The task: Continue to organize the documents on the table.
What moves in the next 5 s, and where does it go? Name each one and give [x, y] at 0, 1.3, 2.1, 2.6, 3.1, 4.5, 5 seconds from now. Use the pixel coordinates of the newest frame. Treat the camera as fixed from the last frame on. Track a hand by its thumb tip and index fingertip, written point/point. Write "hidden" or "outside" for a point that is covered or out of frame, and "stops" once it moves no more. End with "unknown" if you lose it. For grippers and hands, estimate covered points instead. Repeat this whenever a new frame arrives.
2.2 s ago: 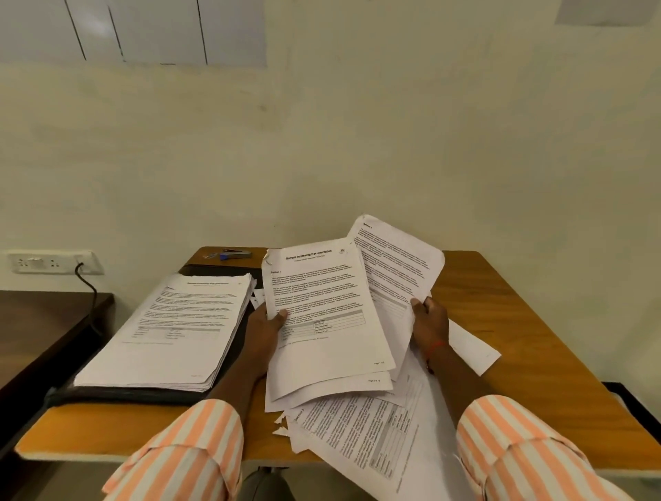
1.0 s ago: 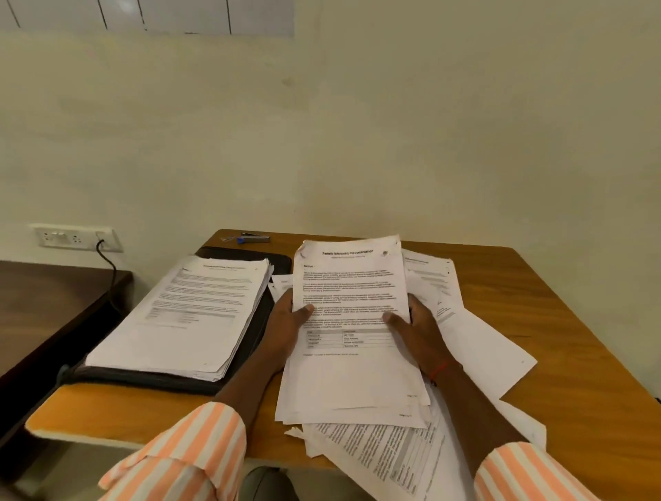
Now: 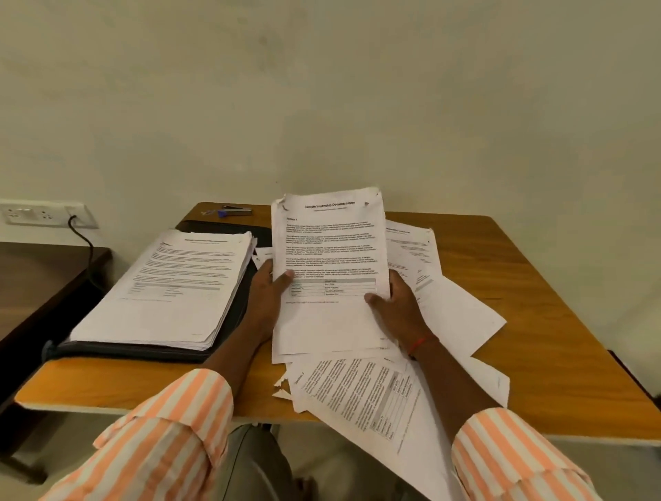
stack of printed documents: [330, 271] [341, 222] [325, 297] [325, 291] [328, 294] [350, 238] [340, 269]
printed sheet: hidden [347, 329] [384, 285] [408, 255] [395, 271] hidden hidden
left hand: [295, 270]/[293, 258] [307, 238]/[301, 227] [291, 284]/[295, 271] [289, 283]/[292, 268] [292, 283]/[294, 268] [324, 266]/[316, 256] [311, 260]/[313, 250]
right hand: [369, 292]/[369, 273] [367, 252]/[375, 234] [385, 281]/[390, 283] [430, 262]/[434, 253] [405, 265]/[410, 253] [372, 259]/[378, 247] [369, 279]/[370, 264]

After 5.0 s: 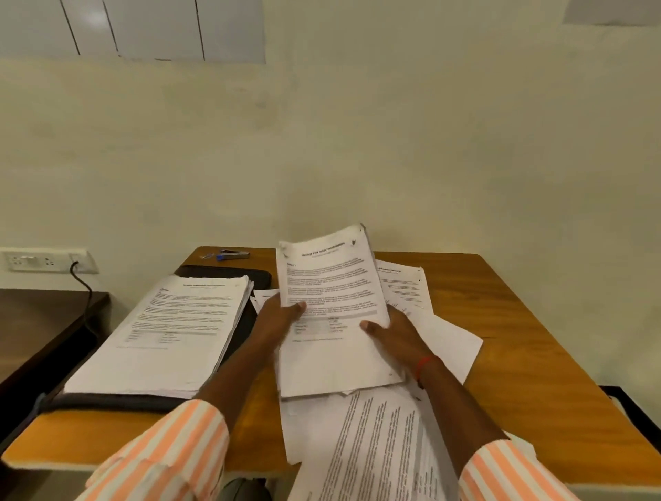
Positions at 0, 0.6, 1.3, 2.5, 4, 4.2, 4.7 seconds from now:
stack of printed documents: [333, 312] [301, 310] [302, 307] [307, 305] [300, 321] [299, 322] [329, 334]
printed sheet with torn corner: [382, 455] [382, 455] outside outside [376, 318] [372, 345] [358, 341]
left hand: [305, 304]/[306, 294] [273, 313]/[268, 301] [274, 313]/[270, 299] [280, 317]/[277, 302] [291, 320]/[289, 308] [301, 328]/[293, 309] [290, 317]/[289, 306]
right hand: [361, 321]/[362, 307] [364, 412]/[360, 374] outside [376, 451]/[384, 449] [417, 286]/[416, 291] [401, 305]/[399, 301] [389, 319]/[395, 307]

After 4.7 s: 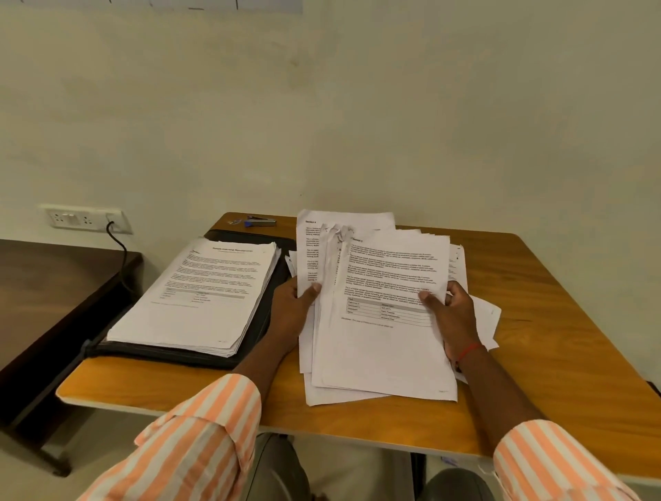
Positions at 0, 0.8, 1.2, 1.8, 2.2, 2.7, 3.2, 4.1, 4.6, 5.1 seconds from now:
stack of printed documents: [356, 305] [340, 299] [329, 261] [381, 310] [378, 297] [387, 240] [384, 247] [389, 252] [391, 255] [389, 258]
printed sheet with torn corner: [390, 313] [410, 276] [477, 274] hidden hidden hidden hidden hidden hidden hidden
left hand: [318, 285]/[317, 275] [316, 285]/[317, 275] [293, 262]/[293, 251] [352, 275]/[349, 262] [343, 262]/[336, 249] [342, 221]/[337, 211] [346, 250]/[334, 239] [349, 253]/[345, 247] [340, 168]/[340, 186] [348, 216]/[344, 214]
right hand: [420, 294]/[426, 283] [452, 269]/[456, 267] [521, 288]/[525, 290] [432, 271]/[425, 279] [436, 272]/[418, 269] [420, 251]/[429, 236] [408, 274]/[415, 258] [411, 287]/[418, 267] [421, 273]/[429, 254] [416, 261]/[424, 247]

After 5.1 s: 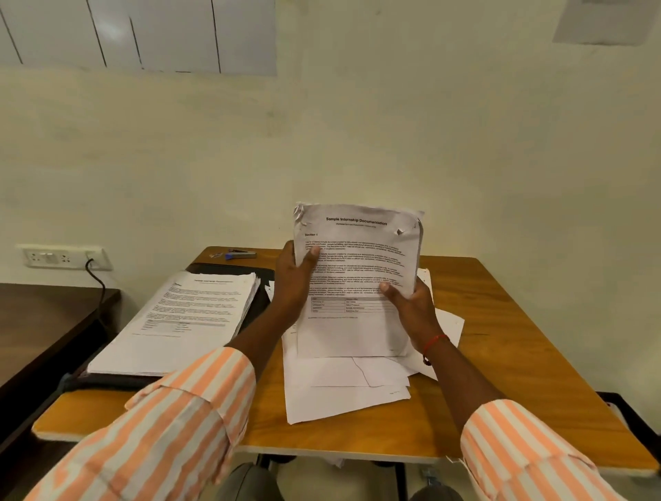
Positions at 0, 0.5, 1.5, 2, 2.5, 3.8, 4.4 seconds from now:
stack of printed documents: [356, 281] [351, 275] [362, 308] [356, 314] [351, 264] [349, 282] [347, 276]
left hand: [318, 245]/[315, 243] [318, 264]/[317, 264] [305, 285]/[303, 285] [306, 277]/[307, 276] [311, 242]/[304, 237] [325, 300]/[316, 289] [319, 287]/[314, 280]
right hand: [381, 283]/[387, 270] [375, 290]/[380, 276] [398, 321]/[398, 306] [391, 320]/[389, 305] [380, 275]/[388, 259] [367, 311]/[372, 298] [366, 317]/[372, 303]

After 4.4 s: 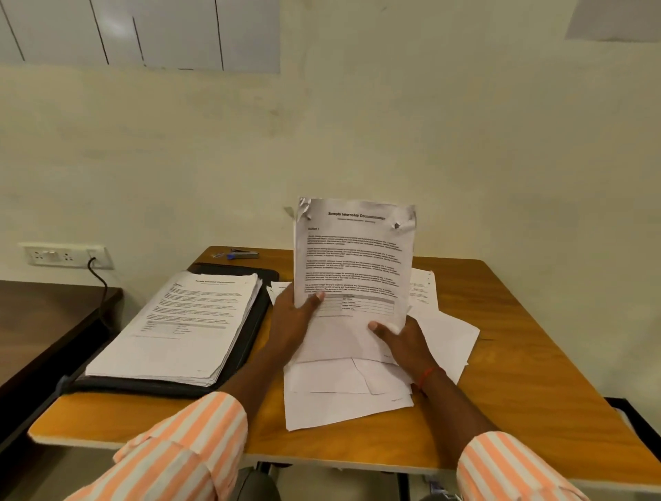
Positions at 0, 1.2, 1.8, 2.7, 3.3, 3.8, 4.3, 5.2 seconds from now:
stack of printed documents: [351, 279] [351, 354] [349, 356] [346, 286] [344, 280] [357, 304] [352, 333] [346, 322]
left hand: [322, 290]/[317, 283] [300, 281]/[306, 284] [310, 292]/[309, 292] [302, 216]/[299, 218] [312, 282]/[312, 278] [324, 299]/[325, 300] [305, 263]/[311, 274] [302, 264]/[307, 278]
right hand: [370, 321]/[376, 307] [378, 303]/[376, 290] [375, 305]/[376, 293] [378, 263]/[382, 253] [369, 294]/[374, 280] [398, 224]/[390, 235] [386, 261]/[386, 268] [385, 295]/[377, 296]

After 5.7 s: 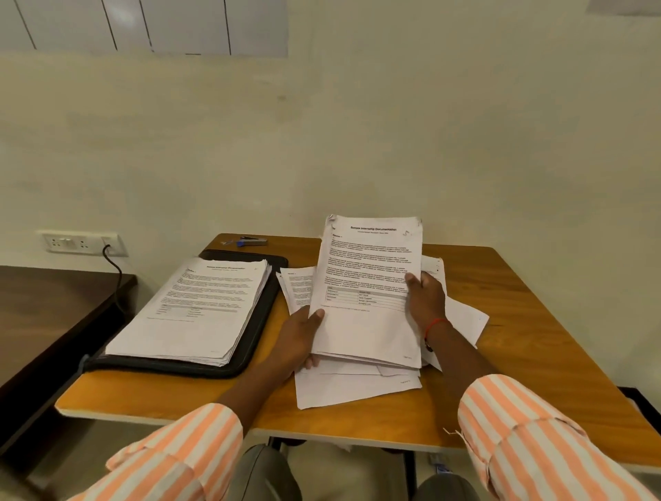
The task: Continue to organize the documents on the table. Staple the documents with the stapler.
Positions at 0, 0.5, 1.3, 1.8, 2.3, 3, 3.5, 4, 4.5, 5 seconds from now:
stack of printed documents: [370, 289] [351, 266] [336, 303] [352, 317] [352, 326] [291, 325] [283, 329] [278, 329] [289, 314] [302, 316]
blue and silver stapler: [252, 242] [252, 242] [252, 242] [252, 242] [252, 242] [252, 242] [249, 238] [250, 241] [285, 240] [303, 237]
left hand: [322, 309]/[325, 310] [308, 292]/[309, 289] [289, 254]/[294, 262] [309, 257]/[309, 265] [308, 264]/[307, 268] [258, 263]/[256, 269] [247, 271]/[246, 280] [247, 274]/[246, 283] [255, 258]/[261, 267] [283, 247]/[282, 259]
right hand: [409, 274]/[401, 275] [388, 300]/[383, 289] [386, 346]/[377, 322] [399, 288]/[391, 290] [386, 277]/[381, 275] [299, 254]/[304, 253] [258, 241]/[262, 235] [253, 242]/[254, 237] [290, 241]/[289, 240] [301, 241]/[304, 229]

